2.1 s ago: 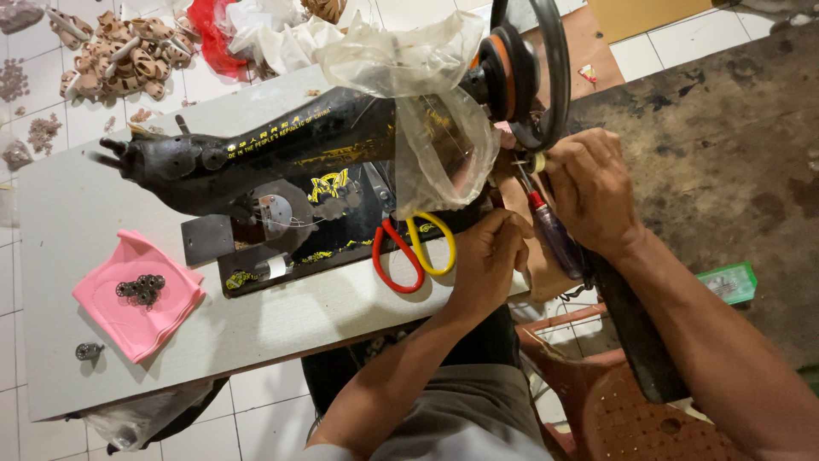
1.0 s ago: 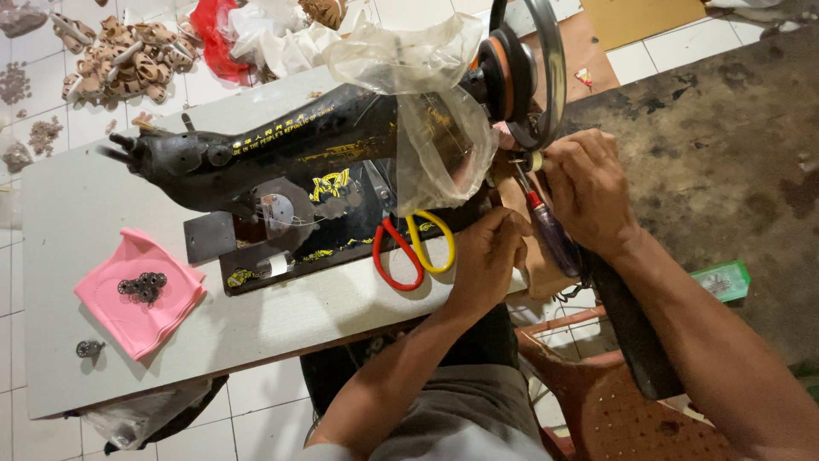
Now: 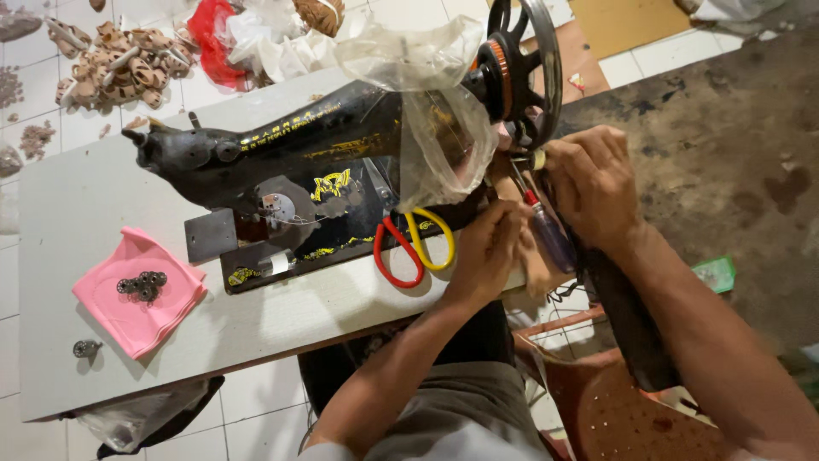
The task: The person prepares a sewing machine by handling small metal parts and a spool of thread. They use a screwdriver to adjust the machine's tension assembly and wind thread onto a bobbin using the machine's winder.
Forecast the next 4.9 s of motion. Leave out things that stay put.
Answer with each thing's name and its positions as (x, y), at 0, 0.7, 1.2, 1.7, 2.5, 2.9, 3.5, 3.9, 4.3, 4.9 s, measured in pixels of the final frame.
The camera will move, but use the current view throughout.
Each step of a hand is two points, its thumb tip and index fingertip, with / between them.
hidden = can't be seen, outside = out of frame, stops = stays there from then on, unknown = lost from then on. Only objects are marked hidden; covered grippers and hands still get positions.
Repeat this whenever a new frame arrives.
metal bobbin with pale thread: (539, 159) (388, 227) (292, 271) (269, 262) (196, 299) (188, 311) (121, 422) (136, 413) hidden hidden
small black-handled screwdriver: hidden (381, 272) (323, 277) stops
red and yellow scissors: (402, 227) (402, 227) (402, 227) (409, 221) (316, 323) (319, 326) (433, 194) (418, 195) (451, 203) (427, 196)
empty metal bobbin: (124, 286) (124, 286) (124, 286) (124, 286) (124, 286) (124, 286) (124, 286) (124, 286) (124, 286) (138, 276)
white thread strand: hidden (462, 376) (418, 386) (388, 373) (358, 394) (333, 394) (299, 394) stops
left hand: (520, 218)/(531, 216) (355, 276)/(353, 255) (294, 277)/(291, 256) (274, 271)/(263, 253) (209, 307)/(182, 292) (205, 315)/(174, 301) (116, 422)/(118, 417) (135, 409)/(131, 414) (114, 413)/(111, 411) (148, 271)/(138, 270)
right hand: (550, 158)/(549, 149) (406, 272)/(408, 257) (352, 282)/(342, 262) (433, 248)/(433, 229) (335, 293)/(325, 368) (336, 300)/(336, 362) (406, 198)/(428, 199) (407, 202)/(426, 200) (429, 191)/(442, 185) (443, 211)/(451, 200)

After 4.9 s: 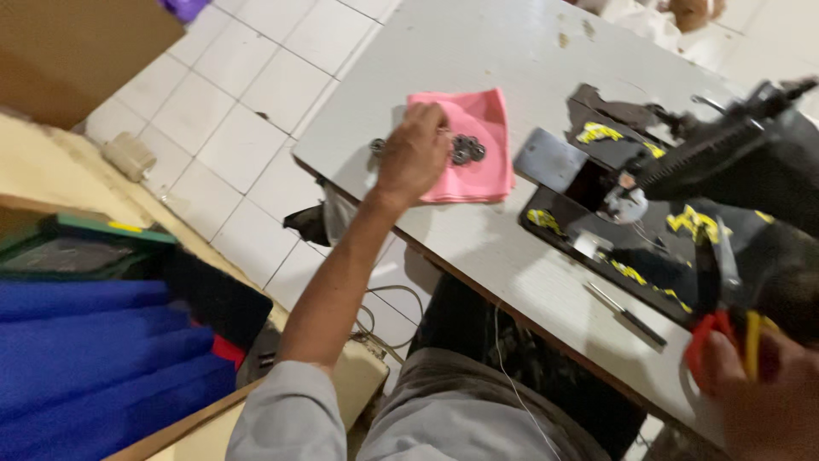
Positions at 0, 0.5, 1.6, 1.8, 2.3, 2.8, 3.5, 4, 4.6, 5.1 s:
small black-handled screwdriver: (626, 315) (626, 315) (626, 315) (626, 315) (626, 315) (626, 315) (626, 315) (626, 319) outside outside
red and yellow scissors: (723, 314) (735, 331) stops
empty metal bobbin: (444, 133) (433, 184) (571, 293) (568, 294) (573, 338) (581, 322) (598, 293) (541, 205) outside outside
white thread strand: (509, 382) (509, 382) (553, 398) (554, 397) (555, 410) (570, 409) (606, 449) (566, 429) outside outside
left hand: (448, 133)/(443, 125) (435, 190)/(428, 169) (542, 299)/(559, 283) (541, 302)/(558, 288) (558, 335)/(561, 333) (560, 313)/(561, 312) (561, 268)/(569, 276) (502, 196)/(514, 199) (807, 429)/(802, 441) outside
right hand: (717, 338)/(733, 335) (519, 282)/(543, 255) (572, 302)/(583, 294) (577, 314)/(588, 299) (568, 332)/(572, 312) (596, 316)/(609, 307) (597, 354)/(604, 351) (627, 340)/(638, 322) outside outside

